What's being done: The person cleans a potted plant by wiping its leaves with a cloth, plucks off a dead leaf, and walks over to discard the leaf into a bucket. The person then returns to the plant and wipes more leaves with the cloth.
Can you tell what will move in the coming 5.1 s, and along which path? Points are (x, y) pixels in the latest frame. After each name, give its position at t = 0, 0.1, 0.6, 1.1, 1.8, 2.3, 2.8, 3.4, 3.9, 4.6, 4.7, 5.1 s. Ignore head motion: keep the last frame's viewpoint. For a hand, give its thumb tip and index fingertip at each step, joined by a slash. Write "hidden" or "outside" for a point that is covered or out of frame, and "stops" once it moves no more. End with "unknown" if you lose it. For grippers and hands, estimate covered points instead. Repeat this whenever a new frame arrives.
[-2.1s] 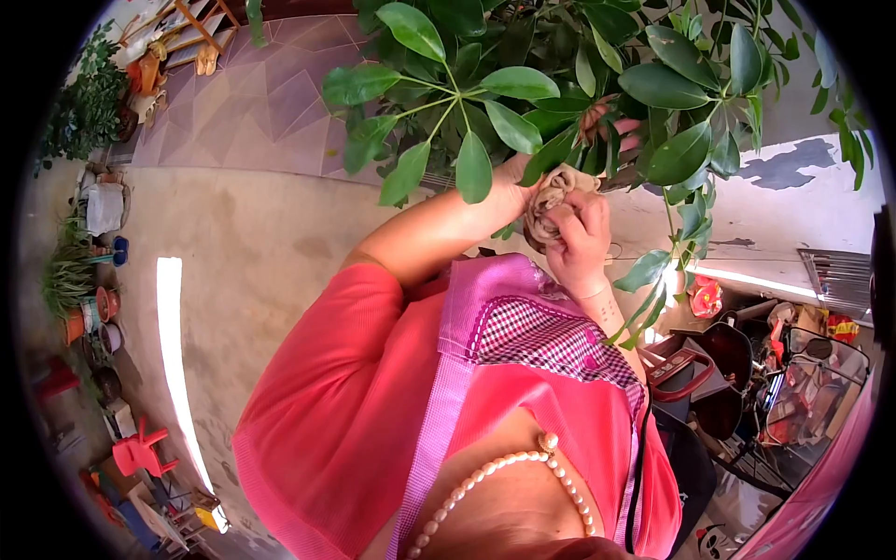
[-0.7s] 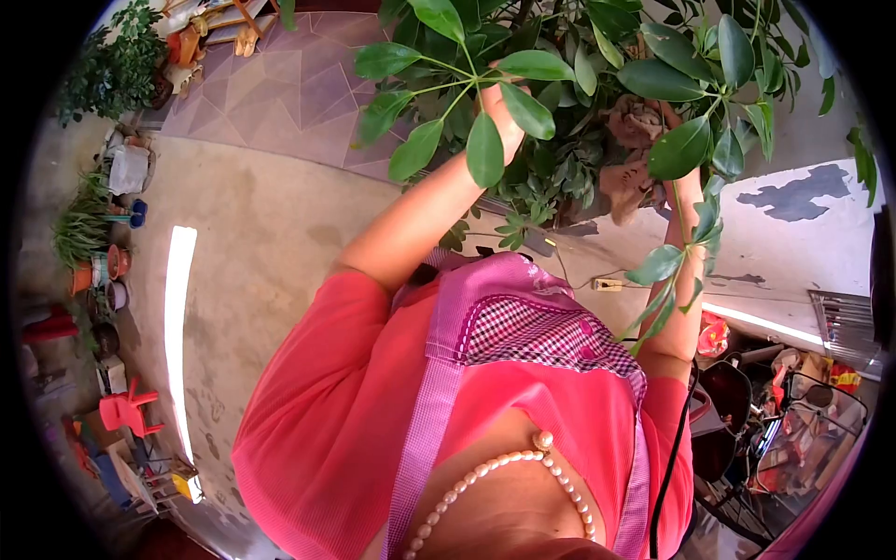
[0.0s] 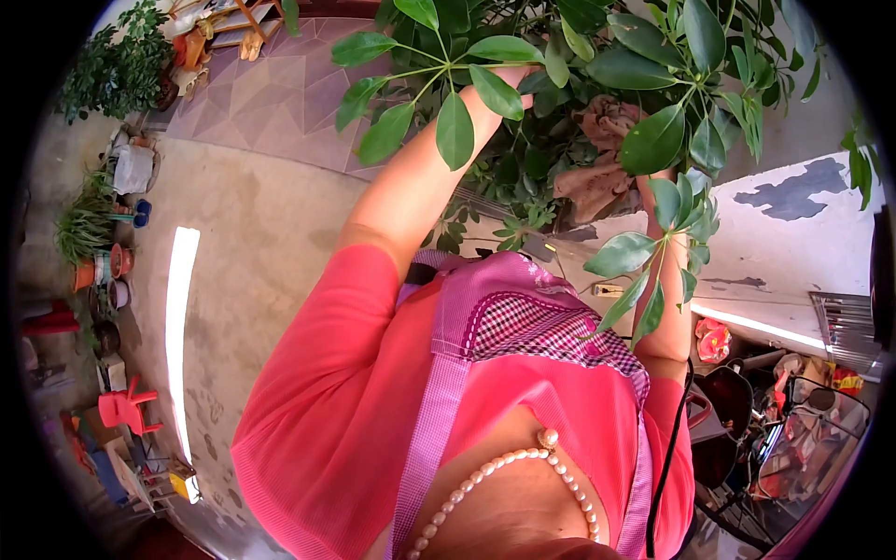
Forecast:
beige cloth: (602, 157) (597, 159) (574, 140) (547, 184) (534, 175) (547, 86) (595, 135) (566, 143) (538, 181) (540, 180) (542, 177) (560, 177)
left hand: (527, 57)/(545, 61) (532, 54)/(548, 58) (533, 76)/(552, 79) (559, 79)/(586, 81) (547, 75)/(561, 76) (532, 61)/(553, 65) (531, 70)/(553, 70) (555, 78)/(566, 74) (523, 73)/(556, 89) (405, 90)/(431, 73) (401, 93)/(428, 74) (405, 111)/(458, 67)
right hand: (634, 159)/(633, 127) (632, 160)/(631, 127) (593, 131)/(604, 95) (560, 166)/(550, 145) (559, 167)/(541, 139) (565, 102)/(545, 72) (603, 129)/(597, 96) (581, 86)/(572, 55) (560, 179)/(540, 144) (564, 169)/(558, 130) (568, 170)/(565, 128) (586, 172)/(588, 130)

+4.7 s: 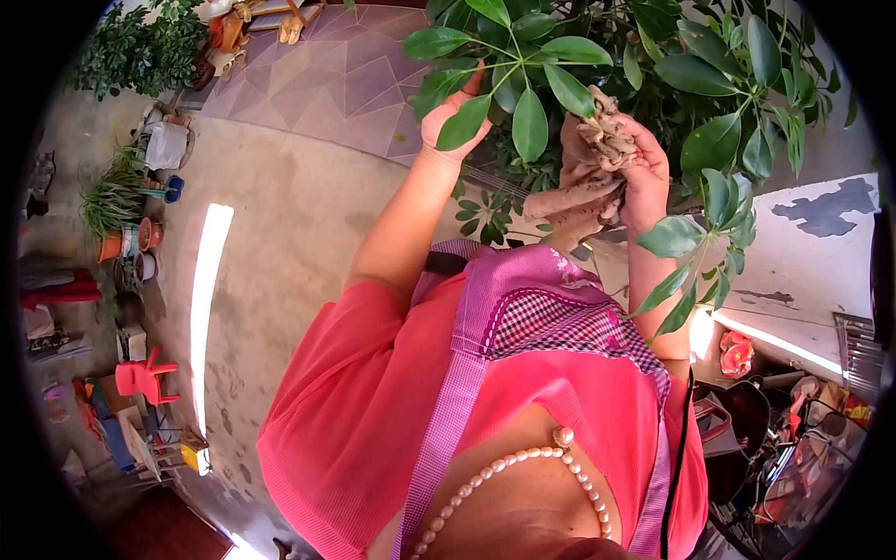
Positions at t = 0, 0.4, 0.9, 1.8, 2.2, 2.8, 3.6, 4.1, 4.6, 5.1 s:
beige cloth: (589, 168) (606, 169) (701, 191) (682, 199) (677, 196) (667, 190) (638, 150) (615, 143) (614, 173) (567, 156)
left hand: (450, 76)/(478, 59) (458, 91)/(511, 52) (497, 66)/(606, 104) (474, 49)/(501, 39) (526, 52)/(529, 44) (570, 66)/(565, 79) (572, 60)/(629, 112) (571, 80)/(621, 104) (549, 84)/(604, 108) (566, 109)/(603, 111)
right hand: (615, 162)/(613, 120) (632, 167)/(636, 124) (711, 202)/(735, 172) (708, 201)/(723, 166) (705, 197)/(712, 155) (691, 191)/(694, 154) (640, 161)/(647, 131) (623, 139)/(629, 100) (631, 192)/(624, 152) (580, 195)/(569, 156)

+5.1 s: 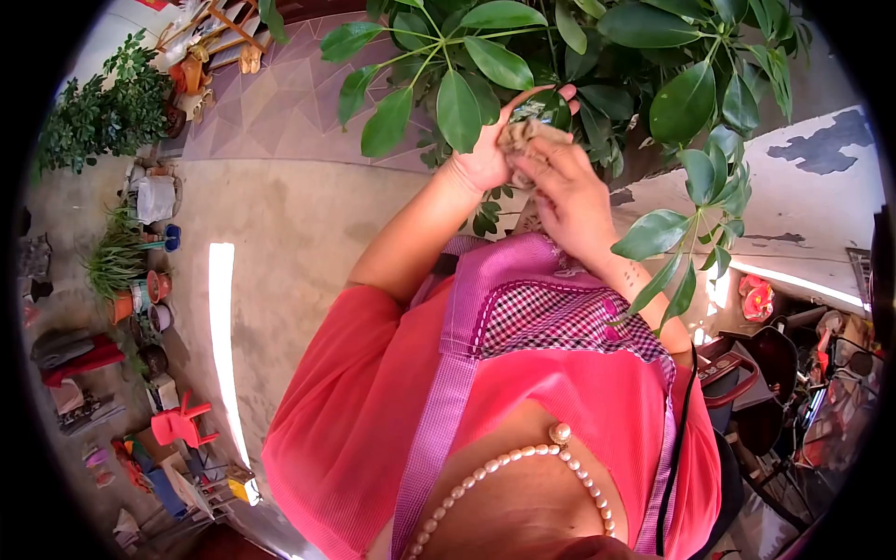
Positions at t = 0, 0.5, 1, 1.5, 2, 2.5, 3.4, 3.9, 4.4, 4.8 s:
beige cloth: (528, 147) (559, 146) (550, 182) (605, 161) (614, 154) (571, 81) (626, 132) (525, 140) (519, 146) (517, 197)
left hand: (513, 100)/(558, 90) (482, 85)/(546, 84) (470, 76)/(524, 74) (504, 83)/(515, 82) (516, 56)/(543, 53) (525, 69)/(553, 46) (495, 75)/(518, 59) (500, 86)/(538, 69) (497, 92)/(532, 81) (501, 88)/(532, 78)
right hand: (551, 185)/(530, 148) (574, 166)/(556, 120) (586, 196)/(558, 167) (622, 188)/(620, 142) (635, 166)/(647, 126) (594, 80)/(572, 42) (651, 160)/(628, 107) (545, 188)/(520, 145) (538, 193)/(516, 157) (549, 224)/(521, 204)

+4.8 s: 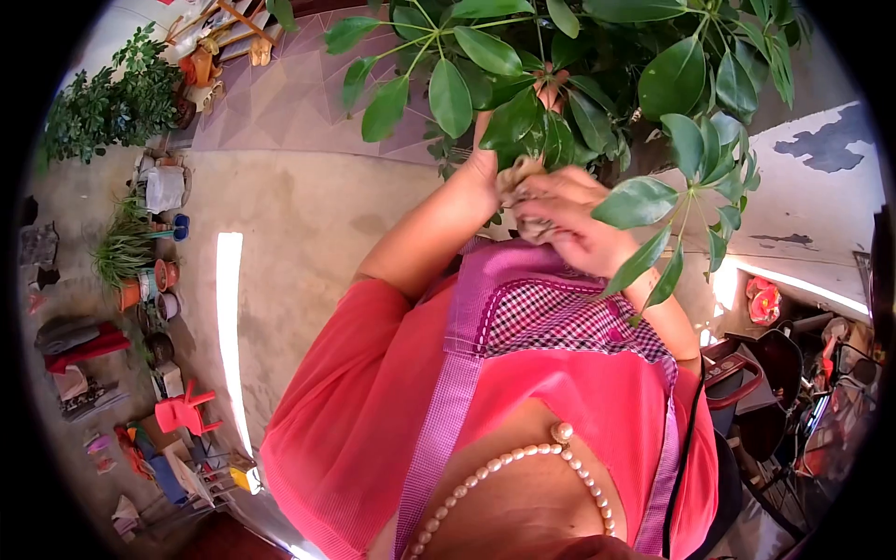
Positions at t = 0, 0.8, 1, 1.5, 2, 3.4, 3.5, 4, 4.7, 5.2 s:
beige cloth: (524, 193) (525, 188) (557, 177) (536, 121) (537, 99) (527, 125) (524, 138) (602, 160) (569, 117) (589, 122)
left hand: (510, 83)/(542, 74) (480, 101)/(530, 88) (480, 101)/(531, 96) (471, 101)/(534, 99) (453, 111)/(508, 96) (471, 105)/(511, 89) (465, 99)/(508, 85) (486, 85)/(529, 64) (487, 86)/(532, 71) (499, 81)/(532, 64)
right hand: (556, 222)/(528, 201) (556, 211)/(522, 182) (590, 190)/(562, 159) (573, 170)/(542, 144) (558, 157)/(528, 126) (554, 145)/(529, 99) (546, 168)/(522, 126) (620, 161)/(614, 134) (589, 146)/(564, 109) (615, 155)/(598, 110)

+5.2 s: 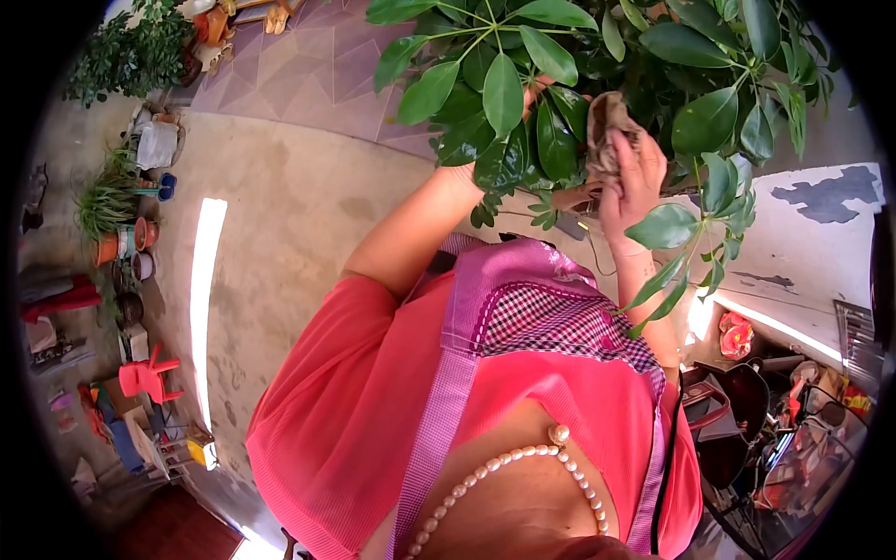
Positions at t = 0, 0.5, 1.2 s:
beige cloth: (603, 140) (597, 166) (561, 188)
left hand: (524, 85)/(558, 74) (490, 124)/(512, 129) (539, 179)/(550, 161)

